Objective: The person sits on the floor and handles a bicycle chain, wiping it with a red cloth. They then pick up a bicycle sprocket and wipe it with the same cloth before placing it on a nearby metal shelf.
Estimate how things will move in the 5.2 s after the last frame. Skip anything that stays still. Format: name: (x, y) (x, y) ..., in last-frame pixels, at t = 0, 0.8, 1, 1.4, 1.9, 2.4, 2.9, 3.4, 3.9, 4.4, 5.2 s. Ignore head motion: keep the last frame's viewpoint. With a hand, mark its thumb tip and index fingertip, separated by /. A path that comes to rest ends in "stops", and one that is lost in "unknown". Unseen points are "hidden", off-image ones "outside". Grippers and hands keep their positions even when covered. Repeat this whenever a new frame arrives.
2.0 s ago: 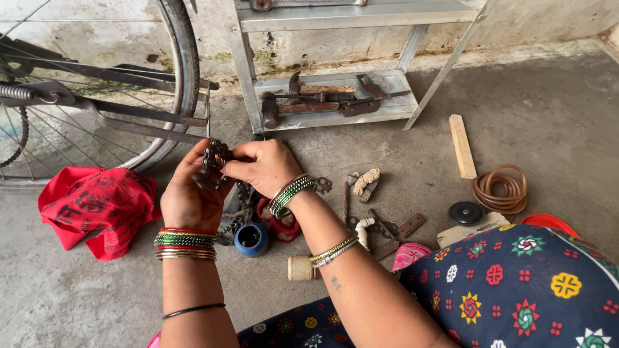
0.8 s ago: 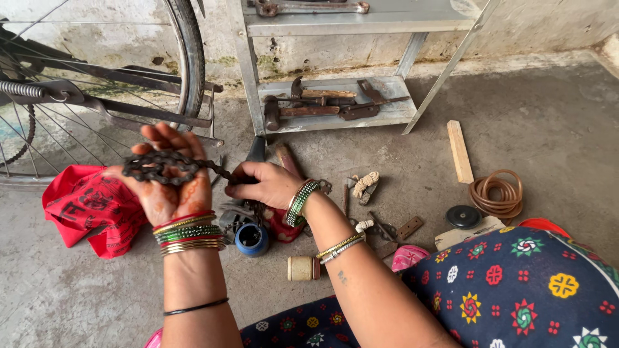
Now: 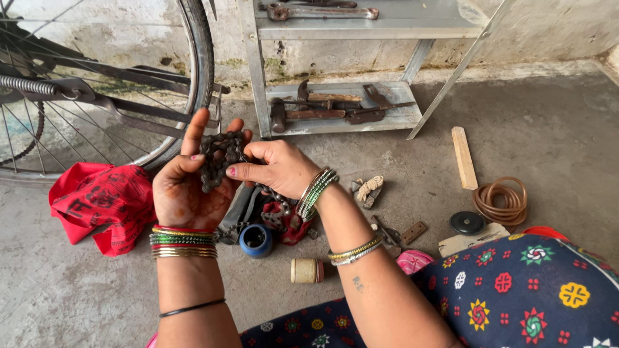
dark metal bicycle chain: (222, 158) (215, 156) (227, 150) (221, 157) (206, 162) (203, 174) (185, 183) (216, 185) (202, 181) (217, 184) (224, 177)
left hand: (202, 160)/(206, 114) (222, 155)/(178, 117) (192, 146)/(196, 125) (200, 154)/(213, 120) (172, 166)/(179, 143) (162, 167)/(179, 151) (142, 152)/(159, 156) (201, 162)/(206, 163) (184, 152)/(190, 156) (216, 167)/(223, 164) (226, 158)/(225, 146)
right hand: (229, 171)/(244, 179) (237, 164)/(223, 153) (241, 157)/(240, 135) (234, 173)/(241, 134) (239, 200)/(237, 139) (255, 195)/(239, 170) (256, 197)/(254, 207) (224, 186)/(228, 170) (222, 207)/(203, 191) (233, 185)/(222, 219) (239, 190)/(242, 200)

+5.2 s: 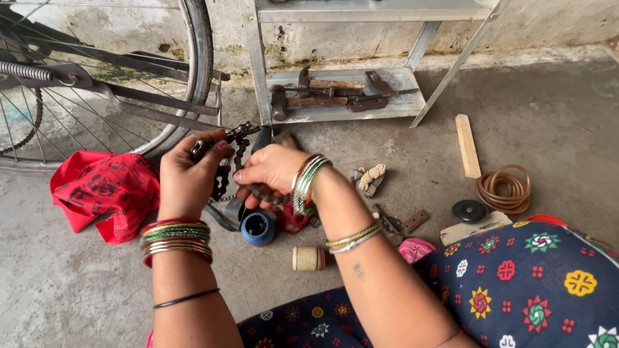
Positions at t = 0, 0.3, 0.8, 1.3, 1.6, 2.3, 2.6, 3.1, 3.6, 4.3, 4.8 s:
dark metal bicycle chain: (221, 164) (219, 149) (215, 144) (191, 160) (196, 164) (218, 165) (212, 166) (211, 185) (186, 175) (185, 170) (150, 161)
left hand: (222, 145)/(221, 132) (214, 135)/(211, 129) (205, 120)/(206, 119) (135, 122)/(160, 131) (139, 130)/(188, 129) (180, 125)/(204, 128) (179, 123)/(197, 143) (199, 150)/(216, 172) (158, 136)/(174, 152) (131, 89)/(200, 136) (15, 135)/(101, 152)
right hand: (236, 178)/(240, 189) (236, 182)/(245, 180) (226, 173)/(222, 172) (264, 195)/(255, 169) (247, 149)/(239, 150) (252, 160)/(232, 178) (234, 168)/(225, 168) (245, 137)/(245, 125) (291, 141)/(305, 128) (282, 184)/(273, 140) (223, 203)/(218, 200)

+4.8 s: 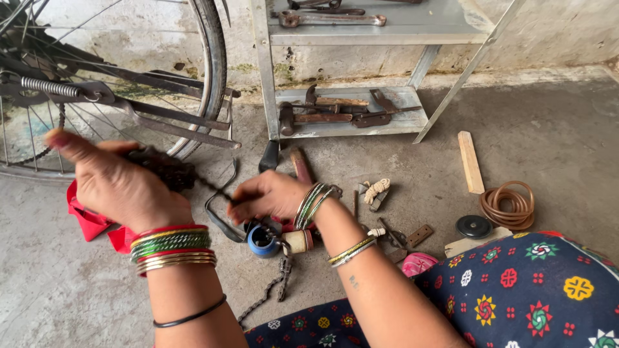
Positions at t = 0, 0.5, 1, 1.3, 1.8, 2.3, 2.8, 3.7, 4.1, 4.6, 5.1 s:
dark metal bicycle chain: (169, 172) (173, 177) (175, 171) (183, 165) (214, 162) (224, 173) (217, 180) (212, 150) (244, 173) (262, 162) (254, 146)
left hand: (57, 147)/(127, 163) (46, 134)/(120, 161) (75, 176)/(133, 174) (107, 177)/(153, 146) (137, 154)/(177, 161) (222, 150)/(221, 138) (200, 154)/(200, 146) (165, 132)/(169, 122) (237, 155)/(240, 148) (249, 159)/(250, 138) (242, 136)/(245, 121)
right hand: (235, 213)/(229, 211) (251, 194)/(244, 188) (223, 191)/(207, 186) (218, 184)/(210, 176) (225, 171)/(230, 180) (230, 166)/(230, 170) (227, 177)/(231, 177) (235, 169)/(235, 178) (267, 171)/(268, 172) (300, 165)/(288, 134) (275, 139)/(271, 134)

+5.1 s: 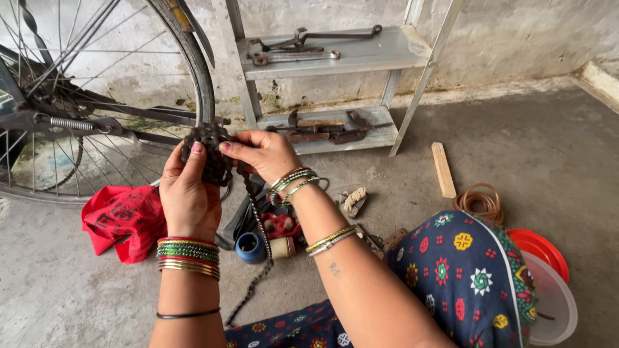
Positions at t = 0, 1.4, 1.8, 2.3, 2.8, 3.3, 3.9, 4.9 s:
dark metal bicycle chain: (209, 155) (188, 182) (195, 191) (183, 201) (189, 197) (170, 192) (145, 176) (179, 178)
left hand: (196, 146)/(199, 136) (164, 181)/(177, 179) (191, 183)/(173, 179) (180, 185)/(186, 189) (187, 185)/(182, 177) (176, 184)/(169, 168) (142, 162)/(126, 145) (187, 167)/(173, 155)
right hand: (227, 150)/(227, 147) (199, 199)/(208, 193) (203, 196)/(206, 184) (190, 185)/(188, 174) (192, 171)/(193, 172) (187, 167)/(188, 172) (168, 147)/(161, 149) (193, 152)/(193, 158)

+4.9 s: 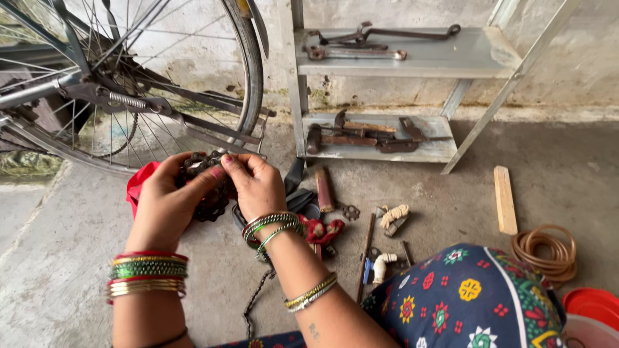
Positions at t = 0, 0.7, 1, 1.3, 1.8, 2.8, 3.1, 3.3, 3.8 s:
dark metal bicycle chain: (206, 184) (212, 190) (209, 186) (207, 227) (220, 223) (218, 208) (232, 201) (240, 206) (229, 220)
left hand: (215, 174)/(204, 158) (217, 179)/(206, 165) (210, 177)/(202, 172) (194, 221)/(207, 213) (195, 204)/(213, 203) (175, 195)/(203, 185) (193, 198)/(204, 193) (212, 204)/(218, 193) (219, 196)/(229, 196)
right hand: (223, 159)/(224, 163) (232, 173)/(227, 178) (229, 186)/(229, 182) (221, 225)/(229, 235) (228, 226)/(233, 222) (240, 214)/(240, 214) (249, 204)/(247, 212) (253, 195)/(251, 205) (239, 194)/(235, 203)

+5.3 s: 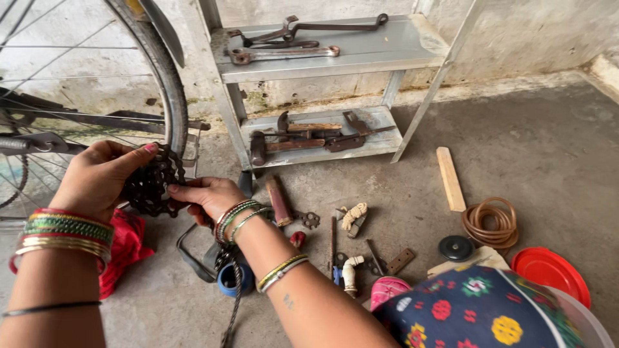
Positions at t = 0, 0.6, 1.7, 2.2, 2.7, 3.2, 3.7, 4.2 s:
dark metal bicycle chain: (155, 182) (146, 203) outside outside outside outside outside outside
left hand: (147, 147)/(144, 154) (126, 179)/(143, 163) outside outside outside outside outside outside
right hand: (172, 188)/(177, 193) (163, 204)/(173, 212) outside outside outside outside outside outside

